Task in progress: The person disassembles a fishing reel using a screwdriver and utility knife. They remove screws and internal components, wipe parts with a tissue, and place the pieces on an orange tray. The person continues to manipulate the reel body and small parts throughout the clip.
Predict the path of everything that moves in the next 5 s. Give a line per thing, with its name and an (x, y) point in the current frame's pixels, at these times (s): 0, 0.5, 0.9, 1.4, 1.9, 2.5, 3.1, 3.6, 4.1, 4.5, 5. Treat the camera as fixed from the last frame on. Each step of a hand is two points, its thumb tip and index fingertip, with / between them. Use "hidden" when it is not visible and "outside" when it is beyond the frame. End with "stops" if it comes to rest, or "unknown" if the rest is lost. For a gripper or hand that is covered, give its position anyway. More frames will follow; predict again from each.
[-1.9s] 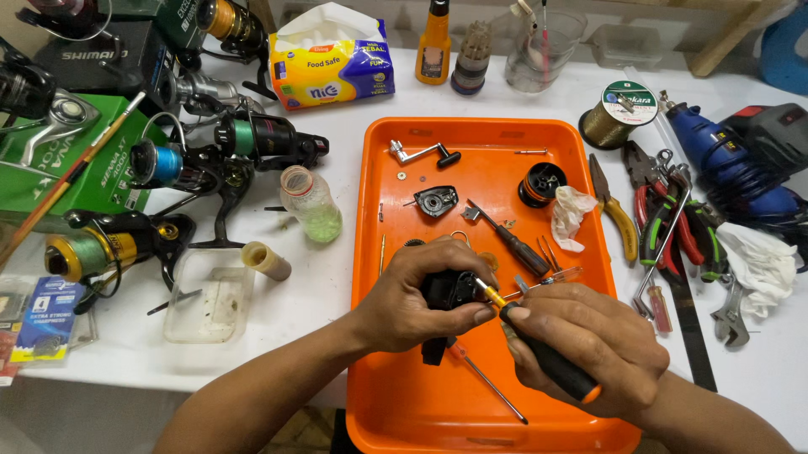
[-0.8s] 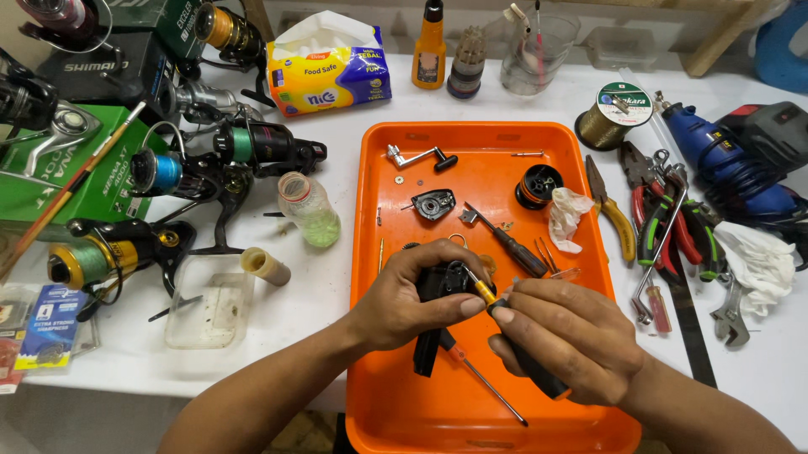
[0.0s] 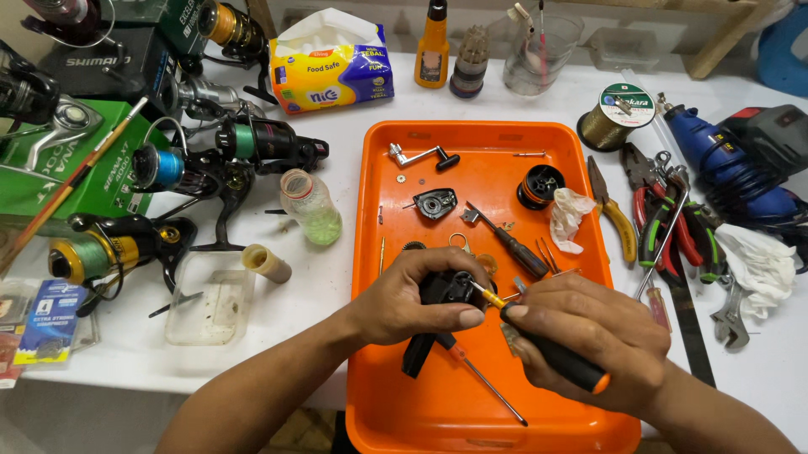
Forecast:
black and orange screwdriver with gold collar: (544, 342) (530, 340) (532, 342) (543, 347) (538, 353) (553, 338) (552, 339) (560, 334) (543, 340) (532, 347) (547, 342)
left hand: (479, 317)/(483, 293) (472, 302)/(480, 283) (476, 305)/(481, 286) (475, 317)/(485, 292) (491, 319)/(499, 292) (489, 323)/(495, 302) (489, 323)/(495, 305) (489, 327)/(496, 304) (478, 316)/(488, 298) (479, 310)/(487, 294) (494, 320)/(500, 297)
right hand: (510, 341)/(516, 308) (504, 333)/(509, 311) (502, 335)/(513, 312) (513, 341)/(529, 315) (508, 338)/(522, 318) (521, 339)/(523, 307) (517, 342)/(522, 310) (525, 334)/(529, 306) (516, 342)/(519, 313) (504, 344)/(510, 318) (510, 336)/(517, 309)

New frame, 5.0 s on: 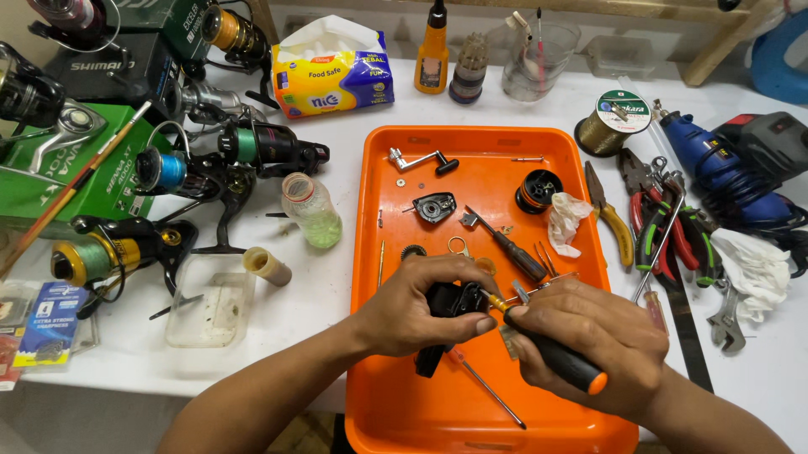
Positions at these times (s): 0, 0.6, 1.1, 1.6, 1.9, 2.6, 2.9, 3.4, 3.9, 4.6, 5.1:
black and orange screwdriver with gold collar: (545, 343) (538, 348) (500, 342) (497, 339) (494, 336) (566, 297) (553, 290) (556, 263) (550, 296) (582, 309) (571, 329)
left hand: (493, 321)/(499, 298) (492, 317)/(498, 297) (481, 299)/(491, 286) (476, 299)/(491, 279) (476, 295)/(488, 278) (465, 273)/(483, 276) (468, 273)/(474, 292) (459, 253)/(469, 268) (449, 245)/(448, 268) (494, 339)/(493, 297) (496, 341)/(498, 304)
right hand: (509, 337)/(515, 310) (509, 335)/(511, 317) (487, 330)/(486, 321) (482, 333)/(486, 324) (484, 330)/(484, 325) (554, 297)/(541, 277) (541, 300)/(529, 277) (554, 275)/(543, 252) (546, 301)/(534, 280) (578, 308)/(566, 285) (561, 328)/(557, 296)

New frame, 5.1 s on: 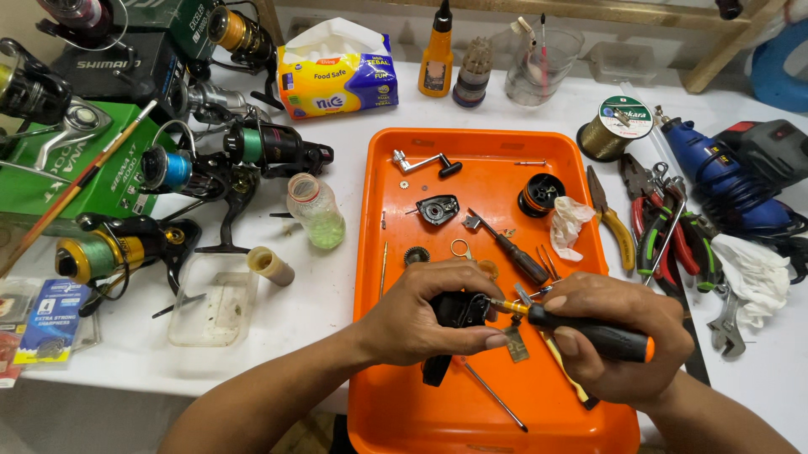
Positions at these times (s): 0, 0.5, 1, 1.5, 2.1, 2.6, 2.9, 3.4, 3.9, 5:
black fishing reel body: (452, 320) (450, 317) (455, 316) (459, 311) (455, 314) (458, 314) (457, 317) (458, 315) (455, 311) (461, 335)
black and orange screwdriver with gold collar: (574, 330) (561, 348) (531, 364) (531, 354) (511, 356) (510, 350) (532, 360) (512, 354) (510, 341) (582, 322)
left hand: (500, 342)/(502, 306) (497, 337)/(498, 305) (498, 353)/(502, 301) (499, 337)/(502, 280) (491, 338)/(499, 285) (493, 330)/(504, 278) (498, 338)/(505, 288) (493, 329)/(503, 279) (491, 319)/(495, 272) (500, 361)/(520, 306)
right hand: (565, 329)/(561, 298) (542, 350)/(543, 321) (510, 356)/(519, 338) (505, 347)/(517, 328) (496, 345)/(509, 339) (498, 359)/(507, 334) (510, 356)/(521, 334) (497, 350)/(507, 337) (497, 338)/(506, 325) (550, 315)/(555, 305)

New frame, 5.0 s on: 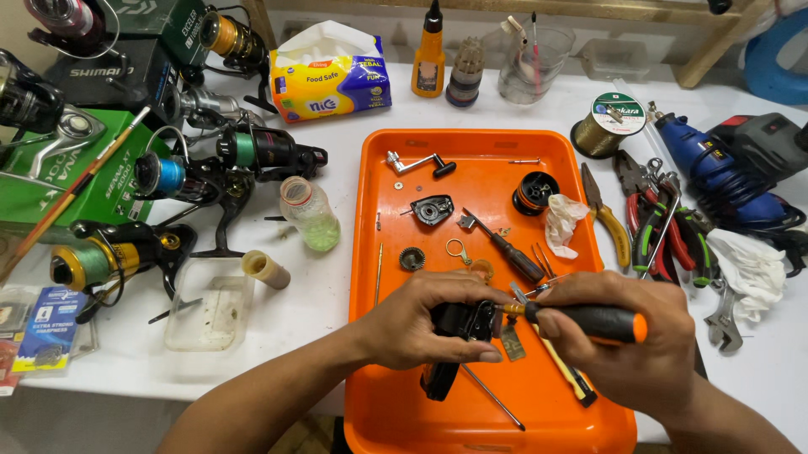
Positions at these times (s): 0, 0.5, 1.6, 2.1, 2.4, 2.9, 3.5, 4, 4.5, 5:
black and orange screwdriver with gold collar: (573, 319) (570, 318) (574, 316) (563, 311) (568, 296) (566, 300) (550, 340) (566, 307) (556, 299) (564, 323)
left hand: (493, 360)/(513, 304) (495, 357)/(515, 318) (479, 350)/(515, 320) (486, 340)/(504, 320) (487, 347)/(514, 327) (484, 349)/(508, 328) (497, 340)/(510, 318) (491, 354)/(509, 336) (496, 376)/(513, 347) (492, 372)/(508, 338)
right hand: (542, 312)/(547, 302) (527, 314)/(557, 303) (538, 318)/(553, 300) (519, 318)/(538, 304) (531, 304)/(540, 294) (527, 312)/(535, 299) (509, 331)/(524, 319) (528, 310)/(541, 304) (517, 293)/(540, 306) (522, 310)/(545, 320)

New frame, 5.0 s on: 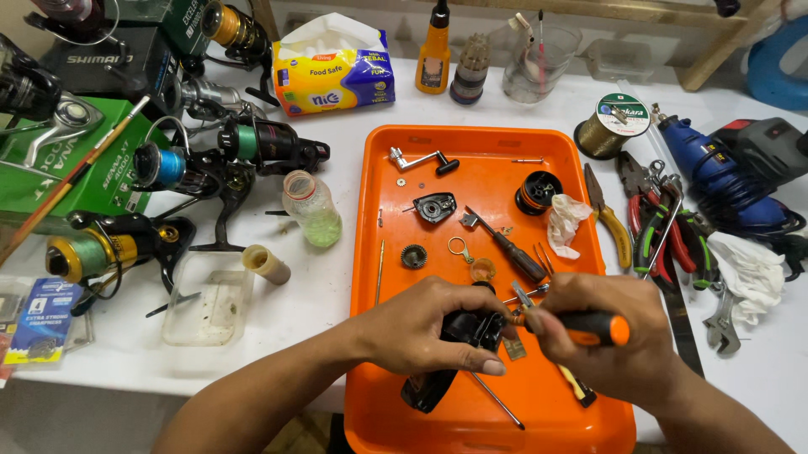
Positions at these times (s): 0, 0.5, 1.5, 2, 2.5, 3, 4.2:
black fishing reel body: (454, 346) (456, 342) (463, 328) (464, 322) (464, 332) (465, 328) (456, 319)
black and orange screwdriver with gold collar: (571, 324) (584, 342) (556, 339) (555, 336) (577, 296) (572, 297) (592, 318)
left hand: (498, 372)/(513, 338) (496, 365)/(513, 336) (505, 338)/(505, 300) (504, 327)/(501, 293) (506, 351)/(506, 306) (503, 343)/(501, 298) (492, 341)/(493, 315)
right hand: (528, 310)/(551, 320) (549, 324)/(558, 319) (520, 316)/(531, 310) (516, 324)/(530, 306) (557, 281)/(558, 293) (545, 279)/(552, 291) (571, 310)/(563, 299)

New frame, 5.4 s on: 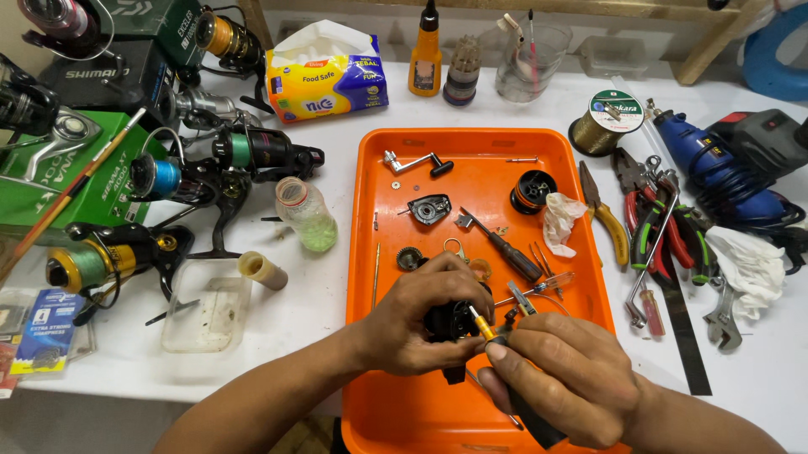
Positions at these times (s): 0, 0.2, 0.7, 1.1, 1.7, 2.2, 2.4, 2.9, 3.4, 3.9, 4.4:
black fishing reel body: (449, 328) (451, 327) (451, 324) (452, 324) (447, 323) (449, 329) (449, 327) (451, 318) (448, 312) (446, 306) (444, 302)
black and orange screwdriver with gold collar: (515, 381) (514, 380) (506, 370) (529, 364) (562, 321) (562, 335) (555, 338) (522, 356) (502, 355) (502, 350) (500, 340)
left hand: (489, 338)/(487, 318) (488, 336)/(488, 314) (488, 331)/(484, 308) (494, 335)/(487, 304) (488, 336)/(485, 305) (495, 343)/(494, 306) (496, 337)/(500, 301) (488, 336)/(485, 288) (478, 314)/(487, 278) (476, 305)/(484, 273) (476, 298)/(483, 268)
right hand: (483, 371)/(497, 350) (483, 372)/(499, 352) (478, 365)/(494, 350) (496, 364)/(512, 334) (537, 312)/(537, 300) (536, 328)/(536, 308) (525, 335)/(526, 312) (491, 344)/(499, 328) (481, 352)/(489, 331) (485, 348)/(491, 331) (485, 335)/(488, 320)

